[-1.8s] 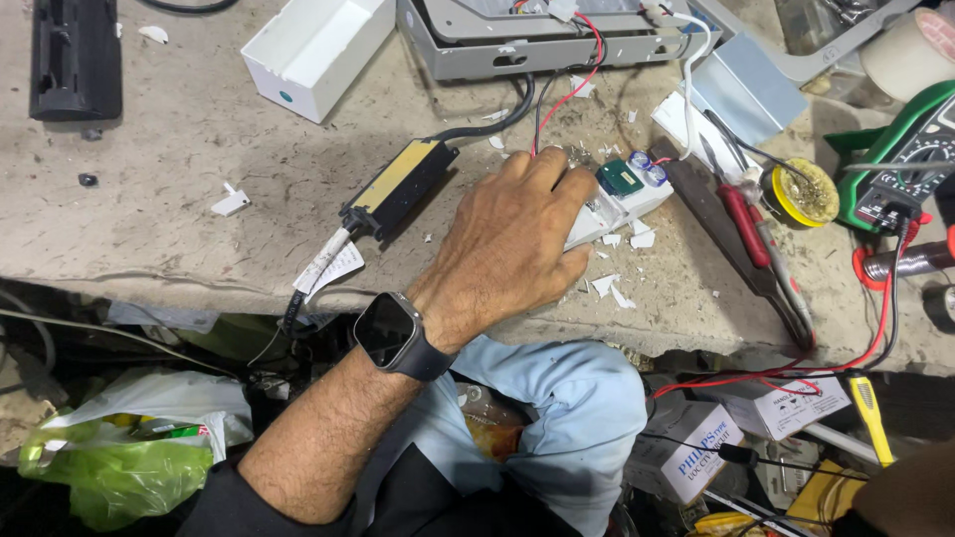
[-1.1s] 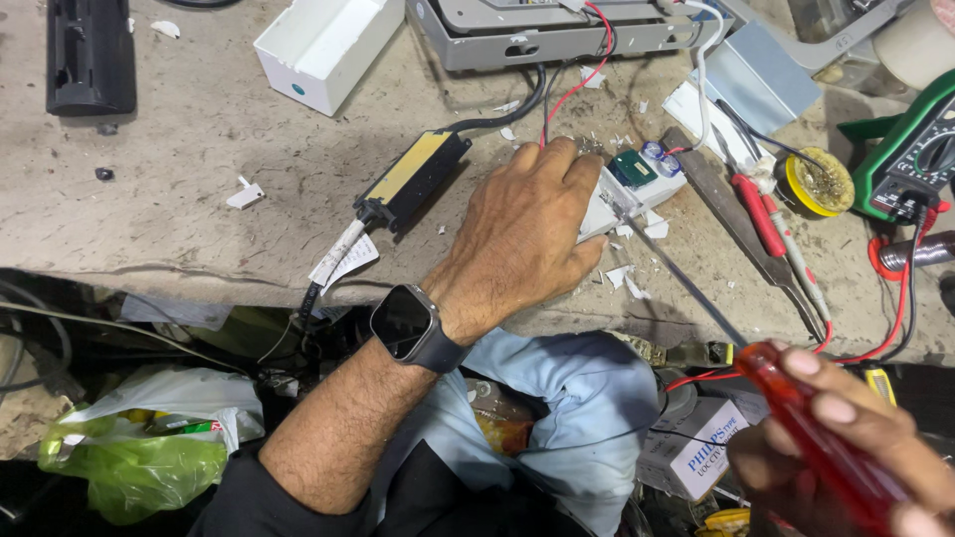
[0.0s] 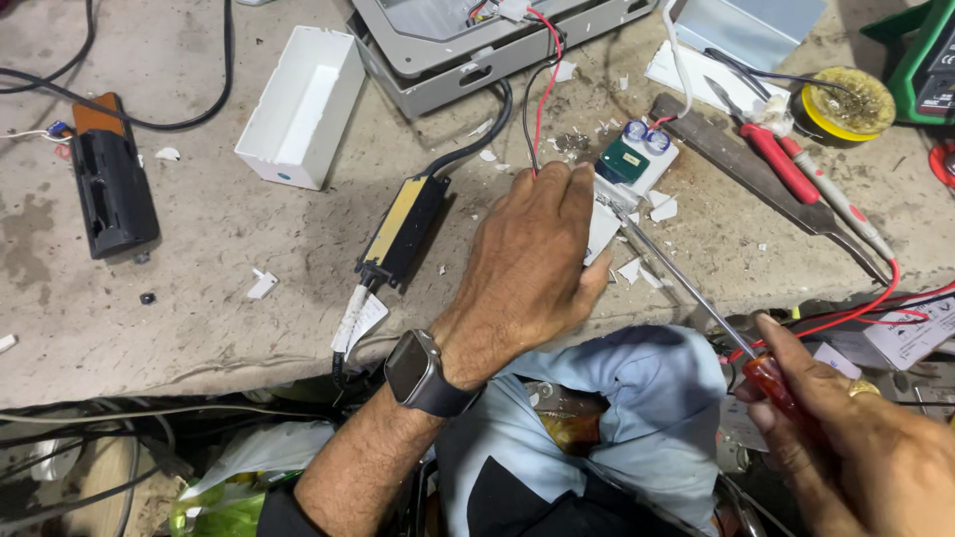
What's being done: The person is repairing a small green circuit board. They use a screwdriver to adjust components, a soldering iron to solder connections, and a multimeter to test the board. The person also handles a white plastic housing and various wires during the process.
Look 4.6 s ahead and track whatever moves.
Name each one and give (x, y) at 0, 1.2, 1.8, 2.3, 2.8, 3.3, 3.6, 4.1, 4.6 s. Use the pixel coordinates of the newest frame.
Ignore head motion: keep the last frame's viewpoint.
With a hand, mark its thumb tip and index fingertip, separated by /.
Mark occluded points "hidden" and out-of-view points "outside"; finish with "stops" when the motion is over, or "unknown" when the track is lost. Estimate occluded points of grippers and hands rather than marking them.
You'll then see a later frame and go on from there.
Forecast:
green circuit board with white casing: (618, 186) (613, 183) (613, 192) (612, 187) (615, 188) (624, 189) (622, 188) (627, 190) (612, 159)
red-handled screwdriver: (757, 365) (760, 330) (735, 311) (766, 336) (702, 309) (687, 312) (716, 304) (894, 306) (834, 182)
left hand: (602, 261)/(579, 165) (590, 262)/(575, 164) (597, 266)/(579, 162) (593, 260)/(578, 159) (590, 265)/(581, 157) (589, 264)/(590, 156) (597, 257)/(582, 150) (617, 259)/(584, 157) (599, 186)/(563, 194)
right hand: (759, 416)/(770, 332) (773, 382)/(758, 312) (782, 380)/(763, 314) (773, 378)/(754, 317) (753, 397)/(722, 318) (727, 389)/(702, 321) (737, 378)/(721, 310) (837, 341)/(856, 282) (766, 216)/(795, 186)

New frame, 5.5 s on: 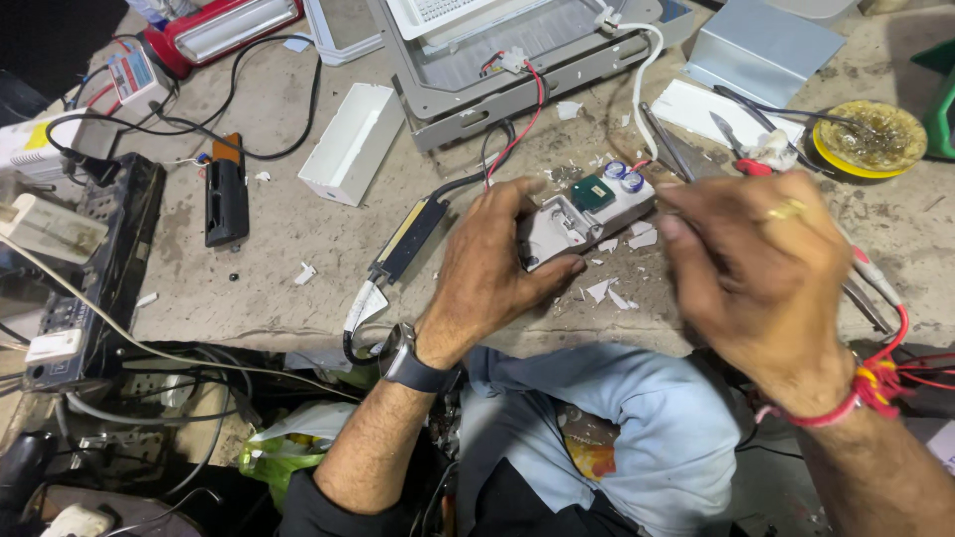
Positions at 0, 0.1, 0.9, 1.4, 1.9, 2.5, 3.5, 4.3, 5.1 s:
green circuit board with white casing: (583, 216) (563, 224) (539, 238) (545, 237) (551, 201) (553, 176) (555, 184) (552, 168) (556, 165)
red-handled screwdriver: (671, 155) (671, 155) (671, 155) (671, 155) (671, 155) (671, 155) (702, 221) (723, 223) (711, 215)
left hand: (576, 268)/(536, 176) (576, 272)/(512, 151) (565, 262)/(490, 146) (563, 270)/(496, 150) (532, 211)/(508, 163) (498, 134)/(500, 202) (525, 225)/(521, 196) (535, 208)/(501, 95) (538, 202)/(506, 119)
right hand: (673, 226)/(674, 200) (601, 213)/(595, 189) (536, 205)/(551, 200) (535, 208)/(571, 205) (554, 148)/(547, 139) (654, 242)/(662, 226) (688, 255)/(704, 238) (701, 260)/(724, 234) (726, 244)/(746, 226)

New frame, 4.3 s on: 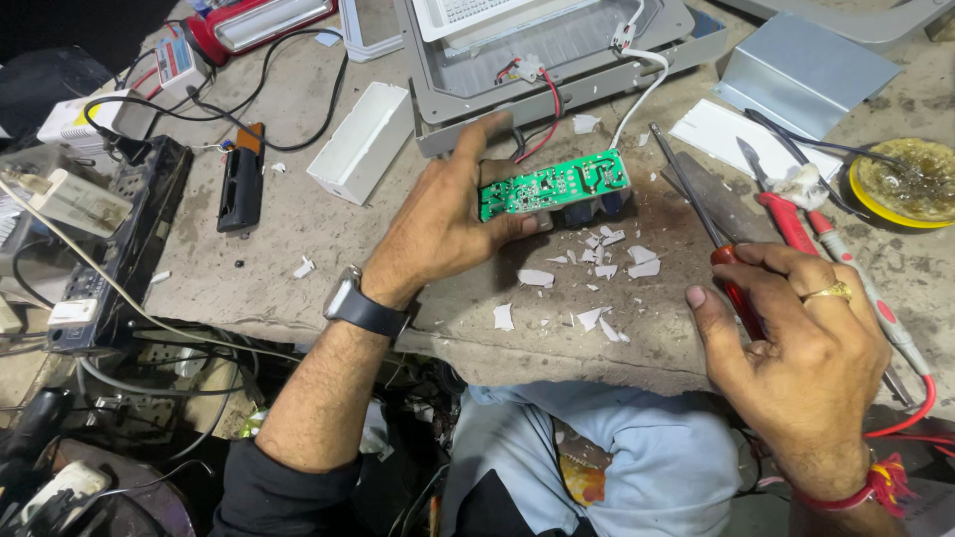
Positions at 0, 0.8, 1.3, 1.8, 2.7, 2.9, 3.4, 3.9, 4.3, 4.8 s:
green circuit board with white casing: (554, 186) (559, 184) (555, 177) (559, 172) (572, 170) (573, 173) stops
red-handled screwdriver: (724, 257) (708, 247) (675, 354) (625, 346) (621, 349) (675, 341) (727, 316) (641, 321) (673, 299) (659, 201)
left hand: (534, 225)/(506, 110) (539, 219)/(510, 134) (541, 219)/(520, 192) (540, 220)/(514, 195) (557, 220)/(529, 176) (559, 231)/(530, 179) (559, 251)/(539, 185) (562, 255)/(533, 185) (566, 250)/(533, 180) (564, 260)/(534, 190)
right hand: (702, 293)/(727, 268) (735, 276)/(757, 259) (712, 376)/(737, 353) (662, 363)/(677, 347) (649, 378)/(655, 322) (695, 386)/(707, 314) (750, 344)/(743, 311) (674, 391)/(676, 314) (727, 385)/(722, 297) (731, 215)/(700, 184)

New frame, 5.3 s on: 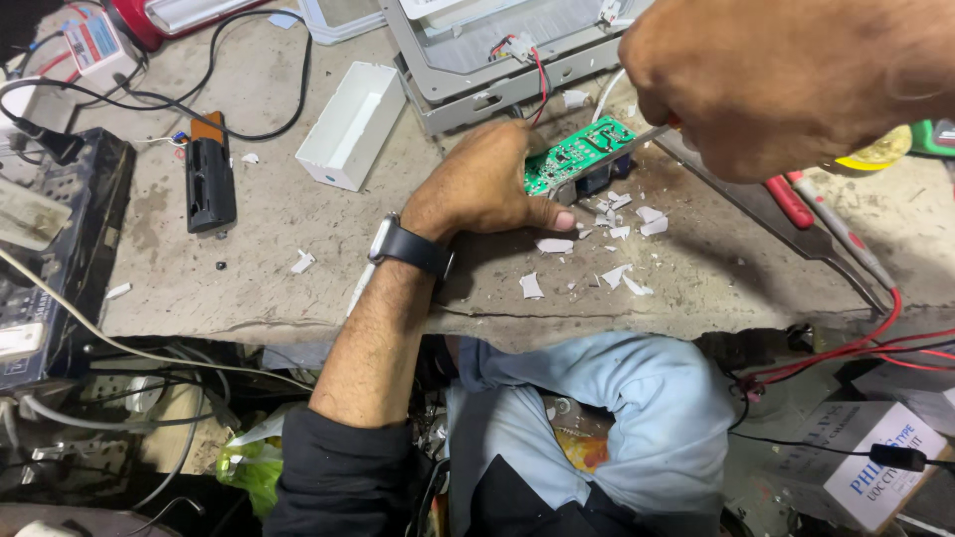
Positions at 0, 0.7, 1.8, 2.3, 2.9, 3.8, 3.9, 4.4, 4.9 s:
green circuit board with white casing: (577, 157) (584, 127) (593, 114) (591, 122) (602, 189) (586, 198) (581, 200) (607, 189) (584, 215)
red-handled screwdriver: (664, 127) (796, 216) (782, 209) stops
left hand: (568, 236)/(544, 161) (549, 96)/(536, 114) (546, 91)/(539, 122) (550, 98)/(534, 112) (569, 240)/(586, 96) (532, 160)/(539, 129) (547, 153)/(544, 152) (611, 199)/(558, 189) (598, 183)/(579, 195)
right hand: (738, 132)/(716, 124) (814, 245)/(842, 206) (587, 146)/(580, 122) (587, 171)/(578, 133) (656, 178)/(655, 155) (682, 181)/(677, 167) (744, 184)/(733, 184) outside outside

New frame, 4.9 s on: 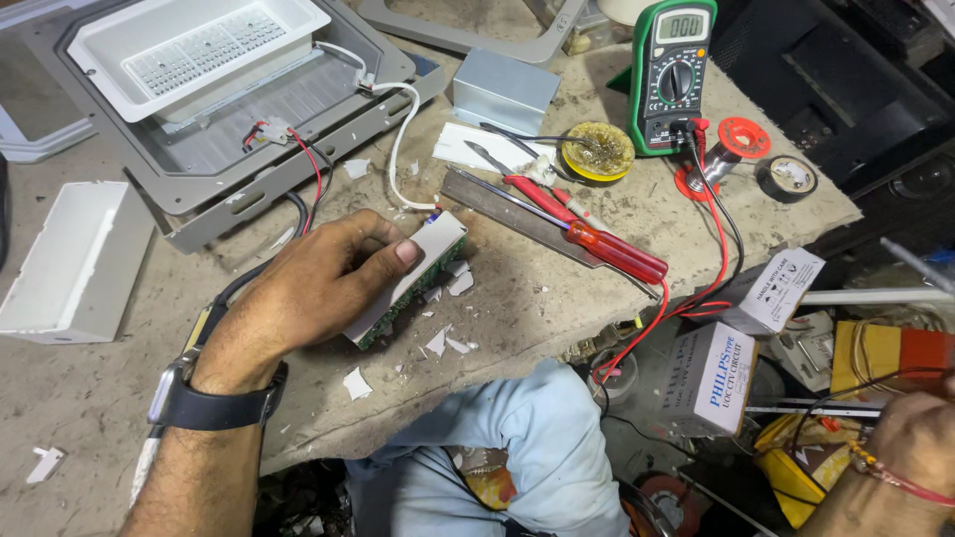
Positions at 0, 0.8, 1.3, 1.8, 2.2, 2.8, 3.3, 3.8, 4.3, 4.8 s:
green circuit board with white casing: (409, 279) (410, 266) (406, 267) (411, 255) (401, 255) (399, 254) (398, 247) (406, 242) (380, 250) (412, 240)
yellow soldering iron: (925, 270) (796, 76) (820, 175) (868, 235) (699, 235) (585, 218) (584, 214) (594, 212) (620, 203) (618, 208)
left hand: (410, 247)/(399, 258) (395, 222)/(395, 256) (397, 219)/(392, 253) (400, 215)/(379, 254) (394, 221)/(362, 247) (359, 199)/(356, 223) (363, 228)/(363, 242) (385, 230)/(364, 251) (326, 204)/(338, 240) (393, 257)/(383, 245)
right hand: outside/(945, 320) (824, 47)/(800, 99) (888, 126)/(832, 179) (920, 229)/(868, 265) (750, 244)/(711, 258) (626, 197)/(607, 232) (625, 198)/(600, 229) (638, 201)/(608, 226) (665, 206)/(629, 222) (669, 210)/(628, 228)

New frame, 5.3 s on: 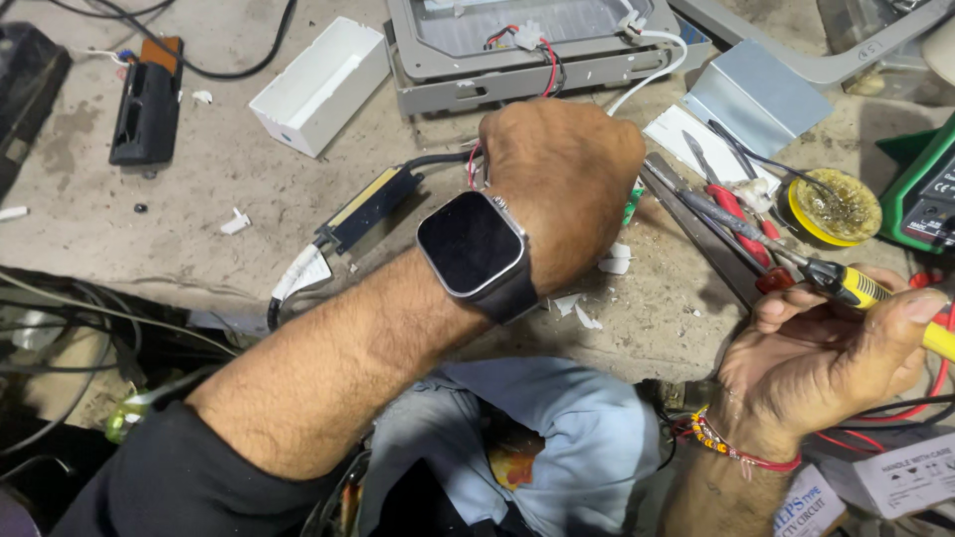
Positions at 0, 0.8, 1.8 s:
green circuit board with white casing: (633, 201) (609, 203) (555, 201)
left hand: (584, 194)/(590, 178) (561, 195)/(561, 184) (538, 346)/(545, 346)
right hand: (933, 317)/(838, 312) outside/(857, 286) (938, 306)/(836, 281)

